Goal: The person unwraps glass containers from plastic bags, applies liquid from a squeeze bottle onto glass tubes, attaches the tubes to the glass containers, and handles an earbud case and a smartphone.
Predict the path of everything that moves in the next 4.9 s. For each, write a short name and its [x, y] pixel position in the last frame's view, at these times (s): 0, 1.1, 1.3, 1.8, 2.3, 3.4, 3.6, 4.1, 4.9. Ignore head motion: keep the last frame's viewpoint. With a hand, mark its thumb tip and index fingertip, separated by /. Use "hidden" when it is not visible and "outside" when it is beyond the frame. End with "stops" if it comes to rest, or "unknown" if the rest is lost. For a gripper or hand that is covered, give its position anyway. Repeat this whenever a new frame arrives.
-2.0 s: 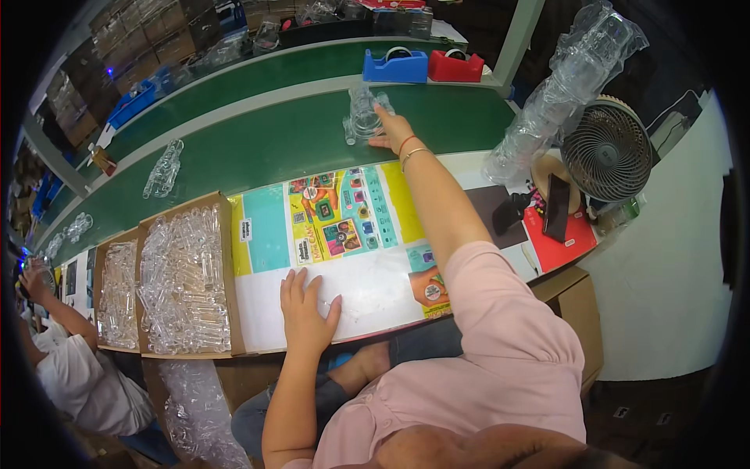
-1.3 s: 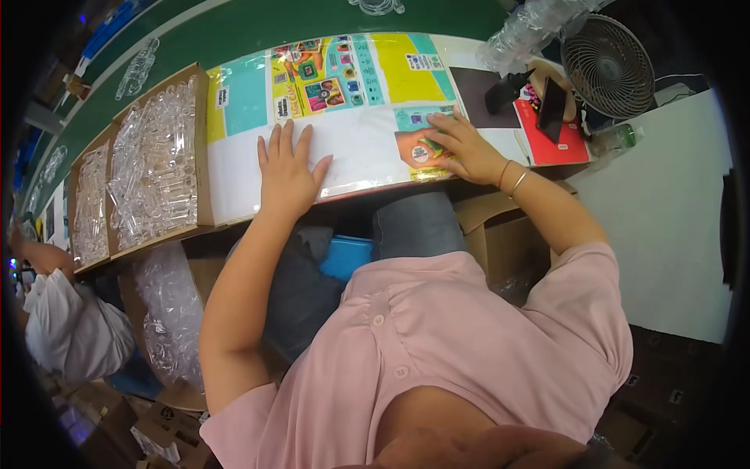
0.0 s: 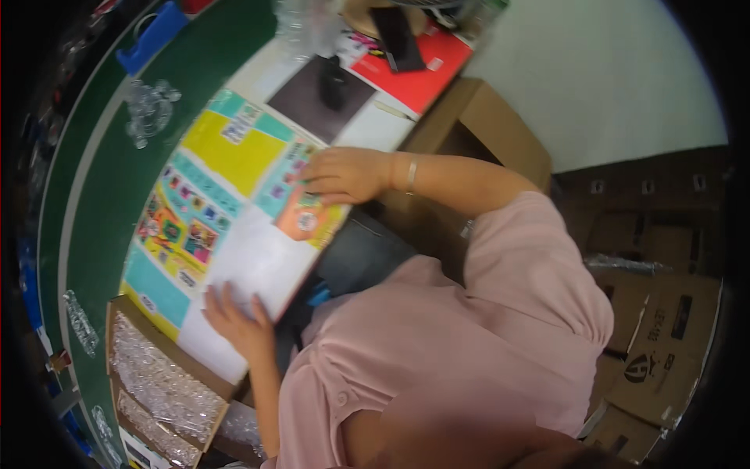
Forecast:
clear glass container: hidden hidden hidden hidden hidden [290, 369] [235, 422] hidden hidden
clear glass container: hidden hidden hidden hidden hidden [362, 292] [281, 356] [129, 436] hidden
clear glass container: hidden hidden hidden hidden hidden [393, 214] [332, 232] [156, 359] [121, 373]
clear glass container: hidden hidden hidden hidden hidden [450, 151] [414, 137] [201, 287] [187, 350]
clear plastic bag: hidden hidden hidden hidden hidden [299, 376] [239, 432] hidden hidden
left hand: [253, 297]/[225, 284] [366, 277]/[369, 255] [391, 266]/[395, 243] [469, 218]/[460, 187] [453, 217]/[445, 190] [252, 392]/[210, 366] [213, 428]/[178, 410] unknown
right hand: [329, 196]/[314, 186] [440, 241]/[462, 244] [444, 238]/[458, 239] [484, 188]/[464, 196] [504, 153]/[494, 150] [500, 184]/[479, 160] [481, 179]/[434, 161] [215, 247]/[195, 265] unknown

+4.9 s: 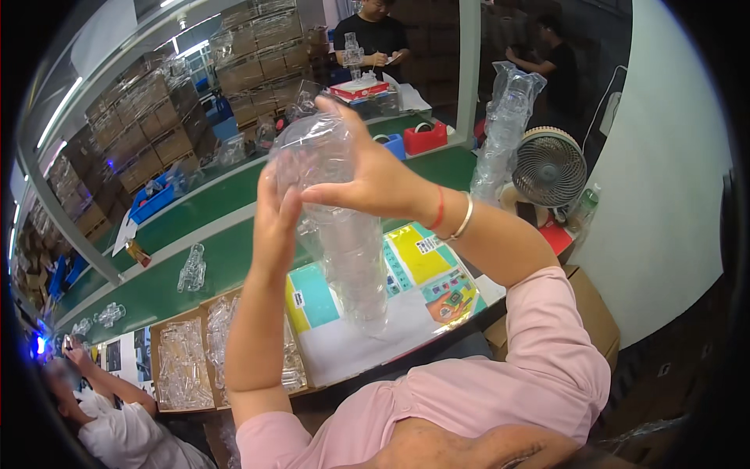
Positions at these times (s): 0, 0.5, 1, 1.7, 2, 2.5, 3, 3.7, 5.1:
clear glass container: [316, 170] [342, 111] [427, 230] [425, 263] stops
clear glass container: [342, 232] [338, 225] [332, 243] [337, 233] [259, 214] [231, 227] [269, 206] [294, 266] hidden
clear plastic bag: [314, 158] [320, 127] [421, 229] [500, 169] [530, 241] [486, 308] [444, 301] [504, 281] [519, 344]
clear plastic bag: hidden [337, 219] [329, 227] [338, 223] [270, 236] [268, 256] [317, 232] [293, 255] hidden
left hand: [307, 203]/[291, 153] [372, 297]/[341, 260] [364, 311]/[356, 255] [360, 243]/[297, 180] [158, 176]/[180, 154] [166, 219]/[167, 201] [216, 201]/[217, 191] [281, 250]/[273, 239] [330, 295]/[346, 248]
right hand: [315, 201]/[330, 104] [360, 69]/[380, 25] [423, 231]/[436, 195] [544, 148]/[530, 129] [557, 211]/[558, 176] [478, 286]/[483, 284] [413, 251]/[402, 233] [531, 241]/[521, 252] [513, 318]/[509, 319]

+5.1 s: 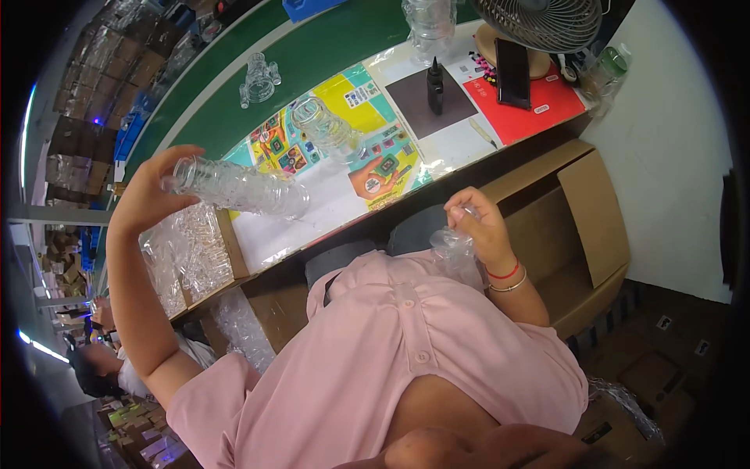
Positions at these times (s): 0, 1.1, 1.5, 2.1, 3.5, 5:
clear glass container: [325, 128] [324, 125] [334, 130] [314, 140] [323, 219] [344, 149]
clear glass container: [213, 182] [261, 133] [254, 133] stops
clear glass container: [279, 197] [279, 197] [279, 197] [279, 197] [258, 188] [266, 193]
clear plastic bag: [457, 252] [402, 118] [377, 104] [349, 116] [363, 212] [352, 176]
clear plastic bag: hidden [250, 201] [250, 201] [250, 201] [277, 251] [140, 297]
left hand: [187, 202]/[194, 146] [256, 124]/[234, 111] [240, 149]/[241, 108] [233, 152]/[229, 108] [266, 201]/[241, 166] [119, 314]/[128, 305]
right hand: [454, 212]/[450, 210] [332, 145]/[325, 114] [334, 146]/[320, 127] [308, 165]/[301, 114] [321, 253]/[305, 197] [346, 160]/[350, 113]

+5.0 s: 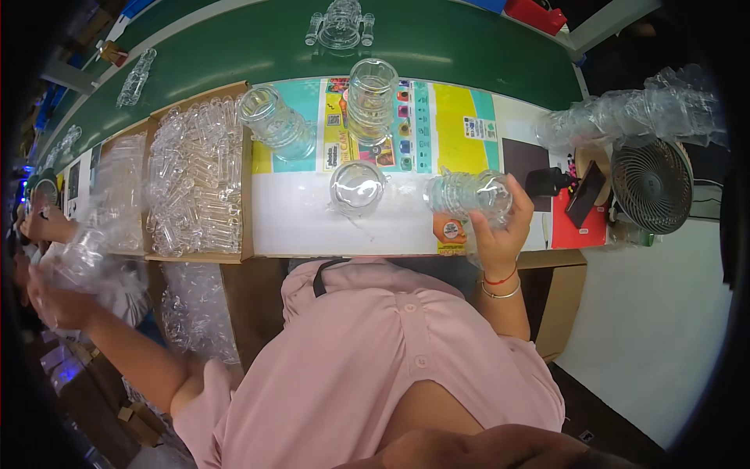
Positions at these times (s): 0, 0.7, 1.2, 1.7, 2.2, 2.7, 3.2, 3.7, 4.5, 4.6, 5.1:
clear glass container: [469, 196] [469, 197] [468, 193] [480, 166] stops
clear plastic bag: [471, 234] hidden hidden hidden [543, 231] [486, 239] [449, 240] [400, 247] [327, 296] [323, 293] [322, 285]
clear plastic bag: [94, 258] [202, 302] [185, 302] [192, 298] hidden hidden hidden hidden hidden hidden hidden
left hand: [63, 293]/[77, 277] [232, 288]/[225, 290] [185, 287]/[173, 291] [189, 301]/[186, 299] [138, 336]/[134, 337] [163, 304]/[160, 304] [164, 320]/[171, 316] [142, 285]/[135, 277] [315, 314]/[301, 264] [307, 314]/[293, 266] [302, 307]/[283, 256]
right hand: [468, 210]/[509, 178] [469, 227]/[509, 185] [466, 228]/[511, 186] [493, 186]/[529, 157] [588, 227]/[599, 196] [619, 196]/[589, 172] [583, 169]/[521, 155] [520, 193]/[463, 173] [365, 344]/[348, 261] [365, 333]/[346, 263] [366, 313]/[347, 254]

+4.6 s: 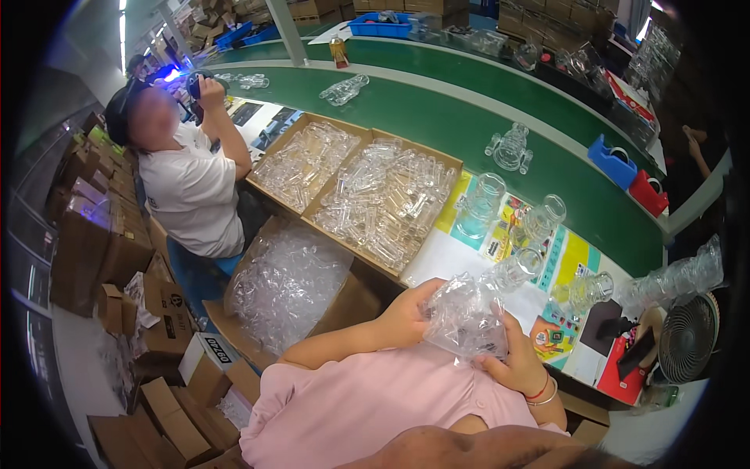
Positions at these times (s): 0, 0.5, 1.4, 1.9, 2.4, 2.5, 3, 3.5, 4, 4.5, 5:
clear plastic bag: [457, 307] [455, 305] [454, 307] [453, 308] [453, 308] [453, 309] [452, 307] [453, 306] [418, 275] [259, 225] [274, 255]
left hand: [456, 325]/[461, 292] [455, 320]/[462, 281] [449, 322]/[459, 285] [448, 322]/[460, 287] [448, 321]/[459, 287] [448, 320]/[460, 287] [447, 317]/[459, 286] [448, 314]/[457, 284] [403, 264]/[406, 239] [271, 234]/[251, 237] [281, 262]/[262, 269]
right hand: [475, 364]/[497, 307] [481, 353]/[495, 305] [489, 349]/[492, 307] [488, 349]/[489, 312] [491, 348]/[487, 314] [491, 348]/[487, 314] [491, 349]/[486, 312] [484, 349]/[485, 318] [485, 350]/[486, 322] [489, 349]/[492, 321] [489, 356]/[492, 328]

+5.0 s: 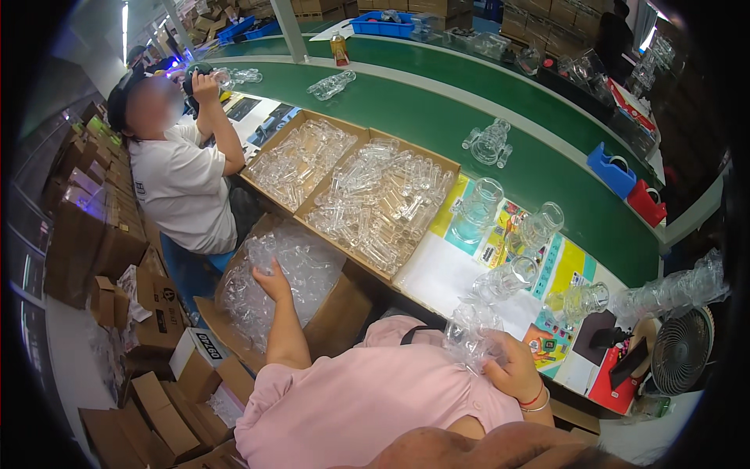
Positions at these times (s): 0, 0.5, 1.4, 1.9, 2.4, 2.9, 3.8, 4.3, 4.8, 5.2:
clear plastic bag: [472, 335] [474, 336] [487, 336] [534, 340] [510, 366] [484, 351] [492, 356] [553, 321] [551, 204] [530, 210]
left hand: [274, 259]/[254, 266] [273, 273]/[256, 279] [273, 276]/[255, 278] [366, 239]/[365, 223] [498, 336]/[498, 318] [442, 273]/[444, 277] [485, 301]/[485, 304] [542, 221]/[541, 229] [513, 197]/[514, 201] [494, 222]/[500, 204]
right hand: [481, 363]/[485, 335] [489, 363]/[488, 336] [498, 360]/[498, 334] [527, 346]/[541, 325] [515, 376]/[521, 376] [517, 389]/[513, 371] [528, 344]/[528, 330] [584, 271]/[582, 262] [547, 221]/[551, 216] [537, 232]/[538, 231]

